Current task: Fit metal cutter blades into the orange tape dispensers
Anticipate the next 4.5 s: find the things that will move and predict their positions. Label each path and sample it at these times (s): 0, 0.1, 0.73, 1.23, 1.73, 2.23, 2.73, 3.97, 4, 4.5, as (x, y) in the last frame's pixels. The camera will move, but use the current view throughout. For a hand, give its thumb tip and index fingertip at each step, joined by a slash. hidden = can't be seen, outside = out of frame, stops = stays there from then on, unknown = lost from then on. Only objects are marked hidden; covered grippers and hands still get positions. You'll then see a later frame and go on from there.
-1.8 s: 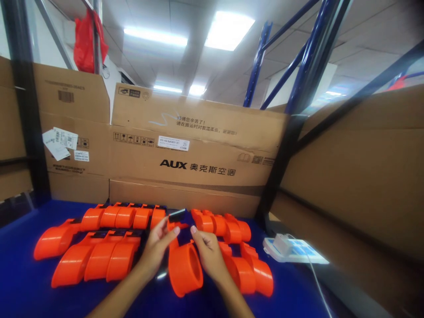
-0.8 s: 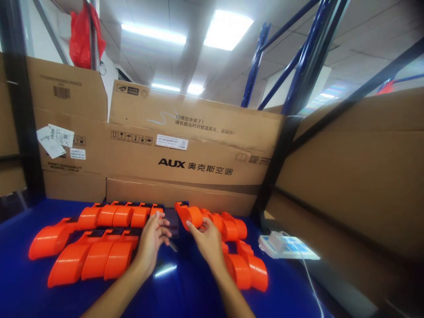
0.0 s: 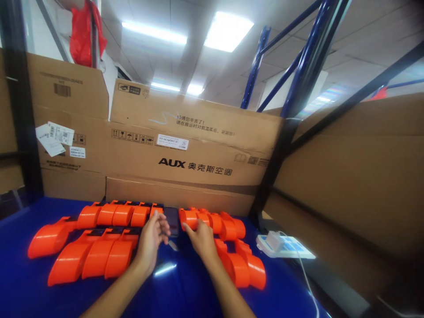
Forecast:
orange tape dispenser: (203, 217) (203, 217) (203, 217) (200, 219) (202, 216) (192, 214) (166, 230) (164, 238) stops
left hand: (158, 212)/(164, 217) (158, 212)/(165, 217) (159, 212)/(165, 217) (162, 214)/(166, 218) (163, 215)/(168, 218) (169, 217)/(168, 209) (157, 214)/(162, 215) (160, 213)/(167, 223) (160, 213)/(167, 223) (161, 213)/(166, 227)
right hand: (186, 222)/(193, 224) (187, 224)/(195, 219) (203, 221)/(202, 210) (207, 233)/(203, 212) (209, 228)/(205, 212) (191, 230)/(196, 204) (182, 245)/(179, 221) (174, 260)/(174, 256) (174, 260)/(174, 256) (178, 240)/(177, 242)

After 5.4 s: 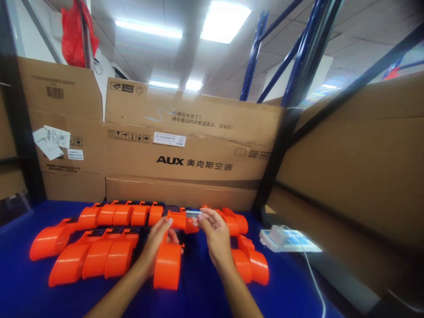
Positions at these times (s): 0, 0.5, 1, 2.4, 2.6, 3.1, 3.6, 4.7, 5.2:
orange tape dispenser: (168, 256) (171, 254) (164, 253) (167, 249) (164, 246) (173, 250) (175, 262) (172, 254) (172, 256)
metal cutter blade: (193, 213) (192, 214) (191, 217) (171, 206) (166, 205) (171, 209) (180, 216) hidden hidden
black plastic blade cover: hidden hidden hidden hidden hidden (190, 215) (184, 222) (172, 212) (174, 213)
left hand: (172, 219)/(173, 230) (171, 218)/(172, 225) (170, 216)/(171, 225) (166, 214)/(167, 222) (163, 213)/(163, 221) (170, 217)/(170, 220) (181, 228)/(180, 220) (174, 222)/(172, 221) (175, 224)/(174, 223)
right hand: (201, 215)/(201, 208) (196, 217)/(196, 213) (195, 219)/(194, 215) (188, 228)/(187, 229) (188, 243)/(190, 244) (191, 222)/(191, 220) (189, 226)/(187, 217) (195, 238)/(193, 242) (200, 243)/(195, 242)

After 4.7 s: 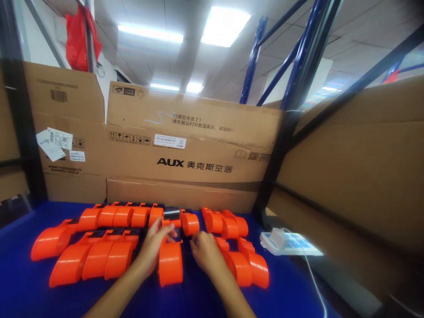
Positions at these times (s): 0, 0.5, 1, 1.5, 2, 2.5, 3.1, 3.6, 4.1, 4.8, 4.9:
orange tape dispenser: (171, 255) (171, 258) (172, 258) (172, 263) (173, 262) (173, 263) (173, 262) (175, 275) (171, 272) (163, 260) (163, 262)
black plastic blade cover: (172, 214) (173, 215) (173, 215) (175, 219) (174, 217) (176, 220) (174, 218) (179, 226) hidden hidden hidden
small blue plastic clip: hidden hidden hidden (193, 223) (186, 228) (186, 228) (183, 225) (180, 226) (178, 228) (163, 216) (164, 217)
left hand: (173, 224)/(171, 223) (175, 225)/(174, 224) (175, 224)/(173, 222) (178, 225)/(177, 223) (177, 225)/(176, 221) (178, 227)/(177, 222) (178, 226)/(177, 222) (184, 234)/(185, 219) (182, 230)/(185, 223) (163, 213)/(172, 212) (164, 215)/(173, 214)
right hand: (194, 240)/(192, 243) (199, 245)/(195, 244) (191, 231)/(188, 231) (194, 224)/(194, 221) (189, 228)/(189, 227) (187, 231)/(186, 233) (185, 230)/(189, 235) (194, 221)/(187, 216) (184, 226)/(187, 225) unknown

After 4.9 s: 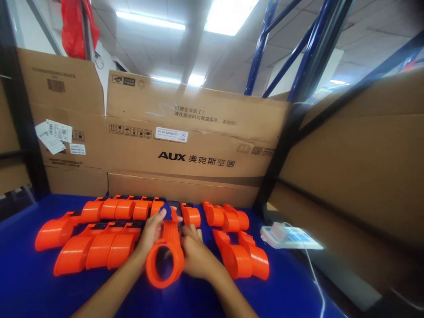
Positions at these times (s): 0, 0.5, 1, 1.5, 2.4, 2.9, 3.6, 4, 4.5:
orange tape dispenser: (166, 254) (175, 263) (171, 258) (190, 241) (183, 233) (168, 217) (166, 216) (185, 249) (174, 221)
black plastic blade cover: hidden hidden hidden hidden hidden hidden hidden (166, 216) (150, 199)
small blue plastic clip: (166, 210) (178, 220) (168, 214) (172, 216) hidden hidden hidden hidden hidden
small blue plastic clip: hidden (191, 221) (184, 213) (190, 209) hidden hidden hidden hidden hidden
left hand: (166, 208)/(175, 207) (180, 220)/(183, 212) (171, 212)/(181, 210) (173, 215)/(173, 209) (168, 219)/(166, 202) (174, 219)/(168, 203) (165, 214)/(166, 202) (169, 221)/(169, 215) (154, 202)/(160, 203)
right hand: (173, 251)/(176, 249) (195, 219)/(199, 228) (188, 219)/(186, 220) (195, 215)/(192, 209) (186, 226)/(186, 209) (181, 234)/(185, 210) (181, 235)/(187, 207) (192, 220)/(189, 236) (180, 238)/(186, 215)

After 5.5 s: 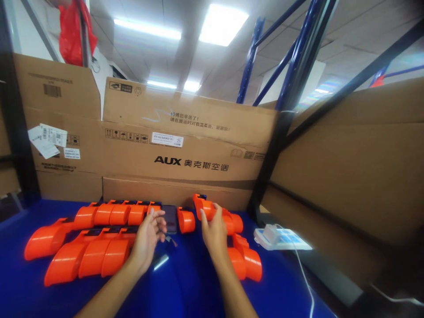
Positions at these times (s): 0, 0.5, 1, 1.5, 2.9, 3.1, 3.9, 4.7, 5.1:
orange tape dispenser: (236, 262) (236, 262) (236, 262) (226, 258) (149, 229) (146, 227) (159, 247) (164, 254) (168, 249)
metal cutter blade: (164, 258) (164, 258) (164, 258) (164, 258) hidden hidden (181, 221) (189, 215) (181, 208)
left hand: (153, 211)/(163, 211) (158, 212)/(166, 214) (161, 214)/(169, 216) (167, 218)/(172, 220) (141, 210)/(154, 214) (138, 209)/(151, 212) (160, 213)/(171, 230) (169, 218)/(170, 226) (167, 216)/(168, 220)
right hand: (204, 209)/(213, 202) (198, 214)/(205, 206) (207, 213)/(210, 206) (224, 245)/(231, 242) (164, 259)/(160, 253) (174, 252)/(172, 248) (183, 225)/(183, 229) (188, 217)/(188, 220) (190, 213)/(190, 206)

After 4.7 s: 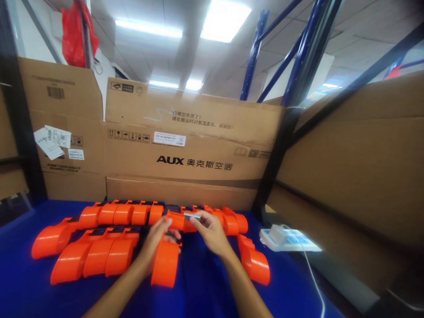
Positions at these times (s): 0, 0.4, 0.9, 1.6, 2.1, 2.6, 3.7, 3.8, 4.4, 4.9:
orange tape dispenser: (166, 256) (171, 250) (170, 251) (170, 256) (162, 245) (171, 252) (166, 254) (162, 247) (165, 246) (171, 258)
metal cutter blade: (192, 216) (184, 208) (182, 210) (176, 213) (165, 205) (172, 210) hidden hidden hidden hidden
black plastic blade cover: hidden hidden hidden hidden hidden (190, 215) (171, 211) (163, 208) (162, 209) (173, 214)
left hand: (172, 218)/(173, 226) (169, 217)/(171, 220) (170, 217)/(170, 221) (173, 221)/(175, 223) (161, 213)/(164, 223) (170, 218)/(172, 222) (169, 222)/(170, 224) (164, 219)/(165, 220) (165, 218)/(164, 215) (176, 223)/(176, 217)
right hand: (192, 217)/(191, 220) (193, 214)/(193, 206) (192, 217)/(189, 210) (185, 223)/(180, 228) (176, 259)/(174, 252) (190, 220)/(189, 214) (189, 220)/(185, 214) (186, 224)/(186, 232) (180, 242)/(183, 242) (191, 220)/(191, 222)

